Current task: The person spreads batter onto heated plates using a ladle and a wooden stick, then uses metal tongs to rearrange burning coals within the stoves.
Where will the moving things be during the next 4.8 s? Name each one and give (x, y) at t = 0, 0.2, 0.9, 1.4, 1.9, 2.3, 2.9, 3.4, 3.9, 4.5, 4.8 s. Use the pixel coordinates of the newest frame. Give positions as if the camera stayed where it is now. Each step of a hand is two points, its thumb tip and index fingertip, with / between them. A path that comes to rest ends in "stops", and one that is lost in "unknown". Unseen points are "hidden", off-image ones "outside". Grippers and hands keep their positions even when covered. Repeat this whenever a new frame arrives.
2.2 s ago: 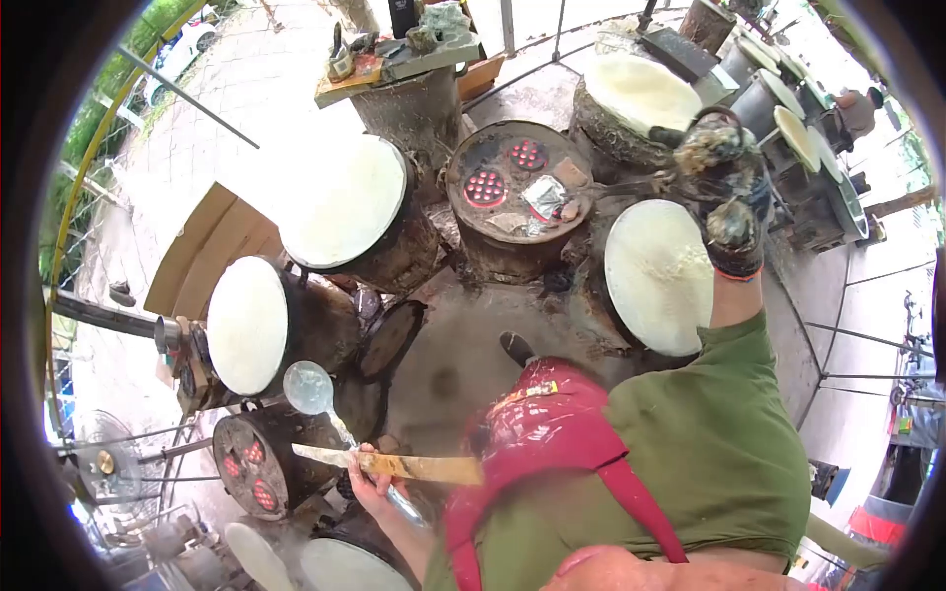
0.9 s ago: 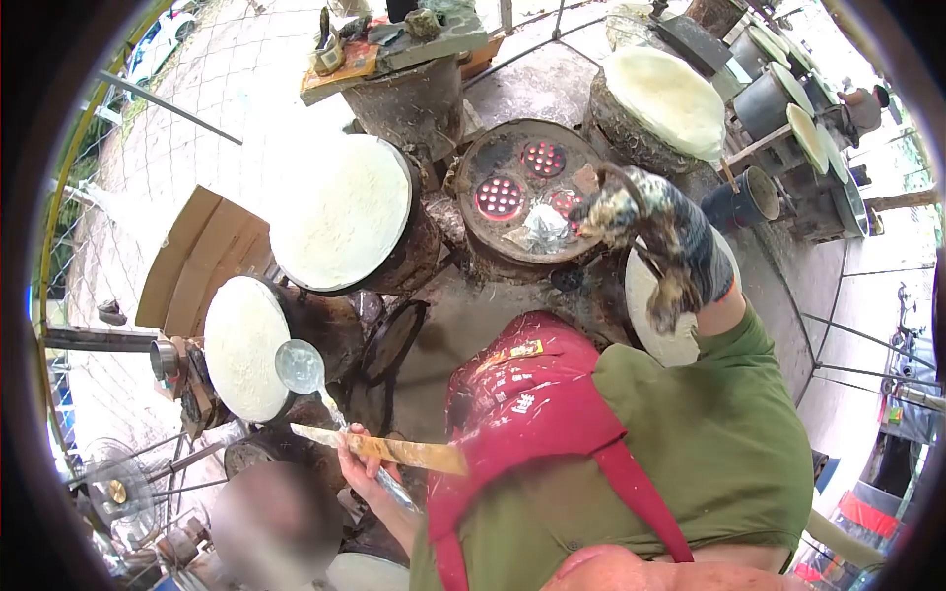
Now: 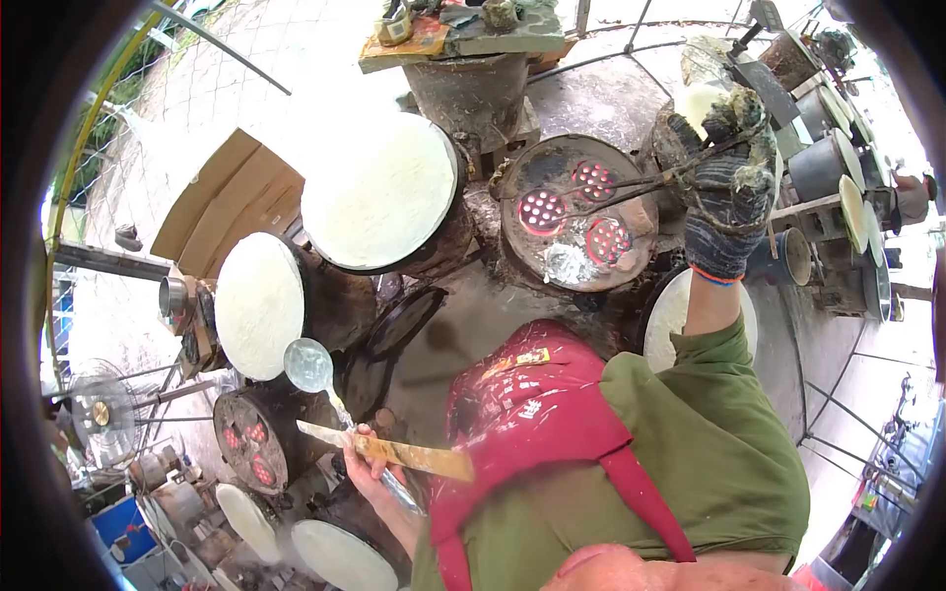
metal ladle: (337, 403) (336, 404) (336, 428) (338, 446) (326, 480) (312, 562) outside (279, 583) (276, 577) (271, 571) (261, 565)
flat wooden stick: (387, 451) (387, 451) (393, 470) (397, 480) (392, 503) (355, 553) (307, 590) (291, 580) (288, 575) (285, 571) (276, 566)
long metal tongs: (650, 183) (642, 175) (611, 160) (628, 164) (623, 144) (331, 291) (168, 527) (156, 516) (165, 488) (159, 487) (156, 489)
glowing honeycomb coal briquette: (541, 210) (541, 210) (541, 210) (547, 206) (550, 199) (383, 304) (227, 473) stops
glowing honeycomb coal briquette: (232, 437) (232, 437) (232, 437) (232, 437) (232, 437) (232, 437) (232, 437) (232, 437) (232, 437) (211, 458) (209, 469)
left hand: (341, 439)/(359, 432) (340, 440)/(359, 433) (346, 463)/(361, 455) (350, 477)/(362, 470) (346, 507)/(357, 498) (329, 574)/(332, 565) outside (288, 589)/(287, 583) (285, 583)/(284, 577) (280, 578)/(281, 573) (271, 573)/(271, 568)
right hand: (755, 175)/(748, 134) (748, 158)/(741, 116) (676, 84)/(681, 75) (722, 86)/(721, 83) (636, 59)/(640, 39) (263, 189)/(270, 115) (143, 519)/(131, 512) (117, 516)/(112, 500) (130, 474)/(123, 466) (122, 473)/(116, 466) (115, 482)/(106, 464)

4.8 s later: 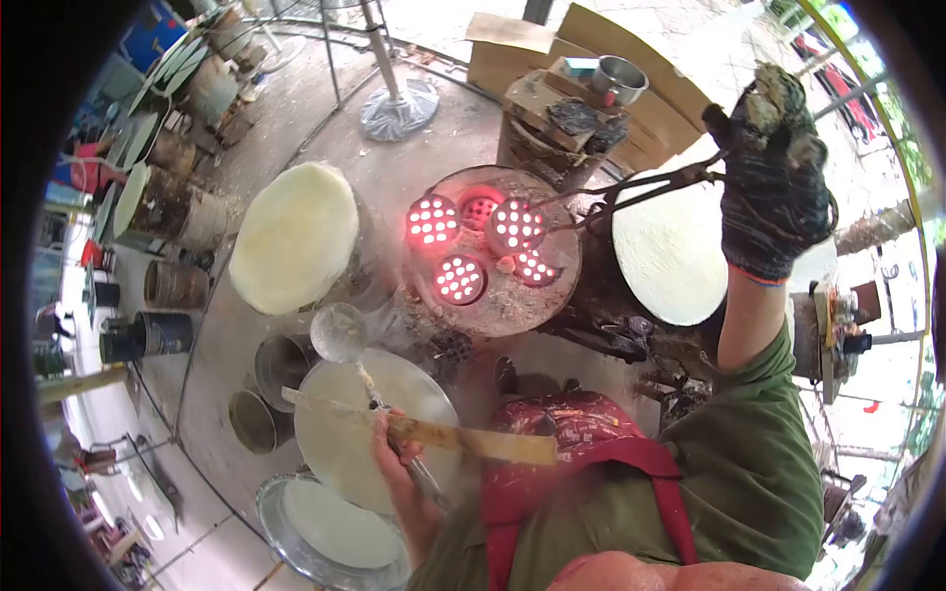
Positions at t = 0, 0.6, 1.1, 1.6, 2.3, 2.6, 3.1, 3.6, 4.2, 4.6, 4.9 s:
metal ladle: (368, 387) (529, 349) (679, 422) (692, 460) (434, 423) (365, 382) (356, 380) (376, 370) (362, 405) stops
flat wooden stick: (423, 431) (528, 411) (659, 463) (674, 501) (496, 456) (429, 431) (415, 424) (436, 419) (419, 442) (413, 448) (413, 447)
long metal tongs: (647, 188) (847, 472) (836, 500) (819, 478) (760, 293) (582, 171) hidden hidden hidden hidden (441, 230)
glowing honeycomb coal briquette: (517, 223) (809, 423) (815, 473) (799, 456) stops
left hand: (377, 418)/(393, 415) (513, 379)/(522, 361) (667, 452)/(672, 437) (690, 484)/(683, 468) (442, 450)/(465, 445) (374, 417)/(396, 415) (366, 412)/(380, 406) (384, 403)/(402, 401) (373, 435)/(394, 429) stops

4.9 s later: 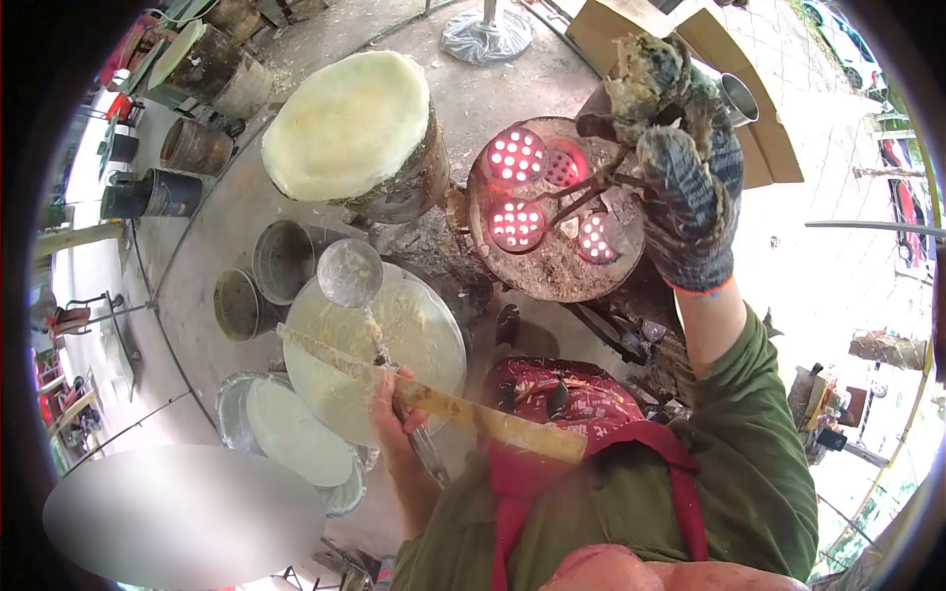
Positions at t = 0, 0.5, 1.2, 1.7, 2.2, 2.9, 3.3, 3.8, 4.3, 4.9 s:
metal ladle: (377, 340) (425, 303) (757, 413) (776, 461) (777, 460) (780, 466) (776, 464) (743, 429) (489, 416) (367, 381)
flat wooden stick: (429, 399) (478, 393) (717, 453) (746, 491) (748, 490) (750, 498) (745, 499) (700, 484) (529, 471) (424, 442)
long metal tongs: (594, 183) (798, 345) (767, 573) (754, 561) (750, 565) (746, 561) (743, 554) (771, 558) (808, 408) (660, 270)
glowing honeycomb coal briquette: (516, 223) (569, 254) (740, 512) (714, 494) (713, 491) (713, 491) (713, 491) (713, 491) hidden hidden
glowing honeycomb coal briquette: (719, 497) (719, 497) (719, 497) (719, 497) (719, 497) (719, 497) (719, 496) (755, 495) (679, 278) (525, 225)
left hand: (380, 376)/(407, 376) (420, 352)/(441, 351) (747, 431)/(739, 429) (773, 473)/(764, 471) (775, 472)/(767, 471) (775, 480)/(768, 481) (771, 481)/(763, 478) (725, 455)/(723, 454) (487, 457)/(508, 451) (374, 421)/(394, 418)
right hand: (653, 156)/(663, 111) (884, 376)/(898, 357) outside (758, 590)/(763, 589) outside (742, 588)/(745, 588) (752, 586)/(755, 584) (785, 582)/(790, 581) (853, 469)/(868, 455) (749, 270)/(784, 211)

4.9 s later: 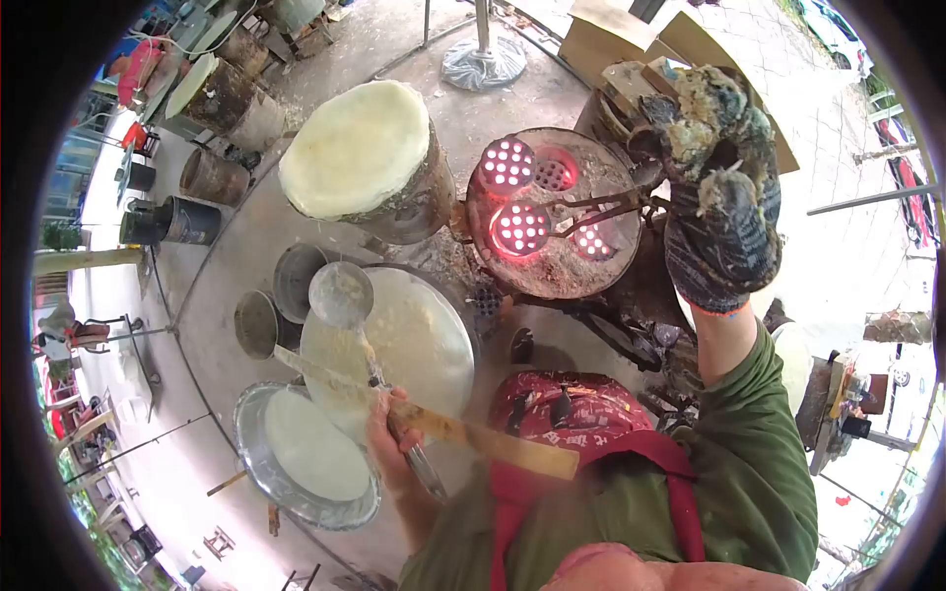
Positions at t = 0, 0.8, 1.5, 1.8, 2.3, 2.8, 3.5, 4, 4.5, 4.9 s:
metal ladle: (371, 359) (369, 320) (376, 315) (379, 309) (393, 309) (431, 294) (454, 302) (489, 290) (666, 347) (762, 433)
flat wooden stick: (424, 420) (419, 388) (423, 380) (425, 375) (437, 377) (468, 368) (487, 381) (511, 374) (645, 422) (726, 476)
long metal tongs: (609, 207) (659, 118) (652, 94) (642, 100) (627, 106) (740, 239) (750, 299) (754, 347) (779, 494) (779, 578)
glowing honeycomb coal briquette: (507, 163) (507, 163) (539, 143) (559, 154) (555, 164) stops
flat grey shard: hidden (605, 220) (605, 220) (605, 220) (605, 220) (631, 222) (619, 250) (610, 269) hidden hidden
left hand: (376, 398)/(396, 397) (372, 362)/(395, 362) (376, 353)/(403, 354) (378, 349)/(405, 350) (393, 345)/(416, 349) (427, 333)/(446, 337) (449, 342)/(469, 346) (481, 331)/(500, 337) (645, 383)/(650, 385) (752, 452)/(746, 453)

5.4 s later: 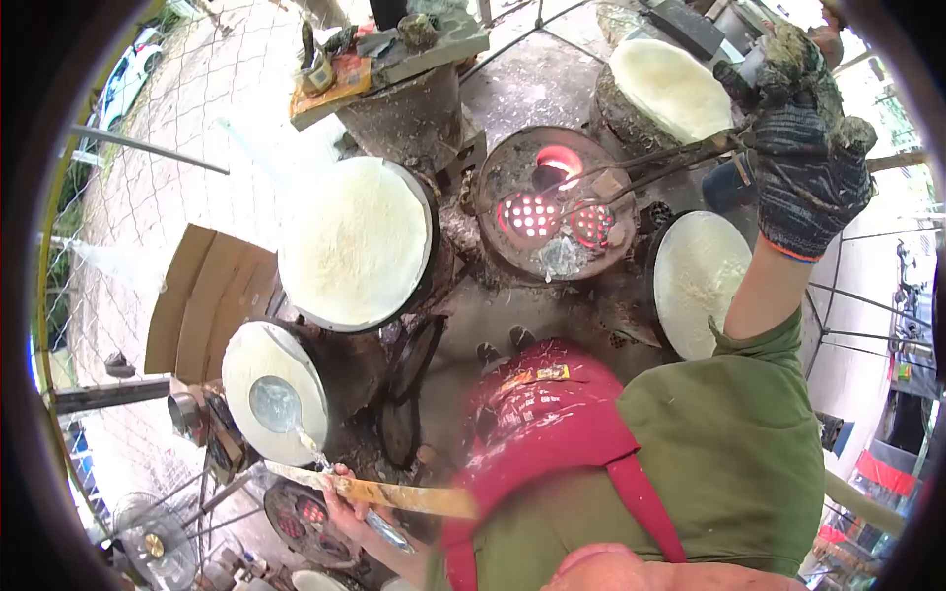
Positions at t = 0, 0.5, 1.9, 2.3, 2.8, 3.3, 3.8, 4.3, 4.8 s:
metal ladle: (312, 446) (327, 419) (373, 384) (375, 389) (368, 375) (346, 382) (344, 424) (367, 395) (379, 377)
flat wooden stick: (371, 492) (390, 465) (447, 440) (445, 440) (437, 429) (415, 432) (394, 439) (446, 438) (456, 428)
long metal tongs: (665, 161) (642, 118) (639, 128) hidden hidden hidden hidden hidden hidden
flat dark shard: (548, 180) (556, 167) (545, 171) (507, 173) stops
left hand: (316, 483)/(332, 471) (335, 455)/(351, 443) (382, 427)/(403, 414) (383, 428)/(404, 415) (375, 417)/(395, 405) (356, 421)/(375, 411) (370, 440)/(388, 433) (387, 432)/(401, 418) (395, 420)/(411, 409)
right hand: (856, 143)/(804, 51) (722, 82)/(713, 58) (694, 123)/(690, 102) unknown

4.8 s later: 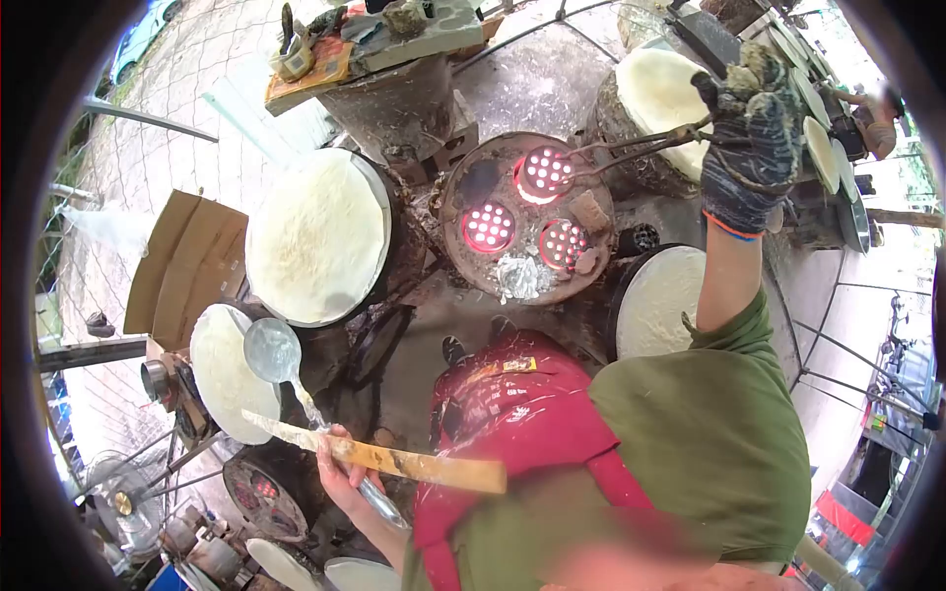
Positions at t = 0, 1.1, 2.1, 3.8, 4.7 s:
metal ladle: (306, 400) (377, 494) outside (310, 574) (300, 555)
flat wooden stick: (372, 457) (416, 531) outside (327, 582) (347, 571)
round dark griddle plate: (381, 345) (381, 345) (381, 345) (381, 378) (538, 174)
left hand: (317, 442)/(333, 433) (373, 515)/(392, 511) outside (325, 588)/(329, 581) (317, 574)/(322, 563)

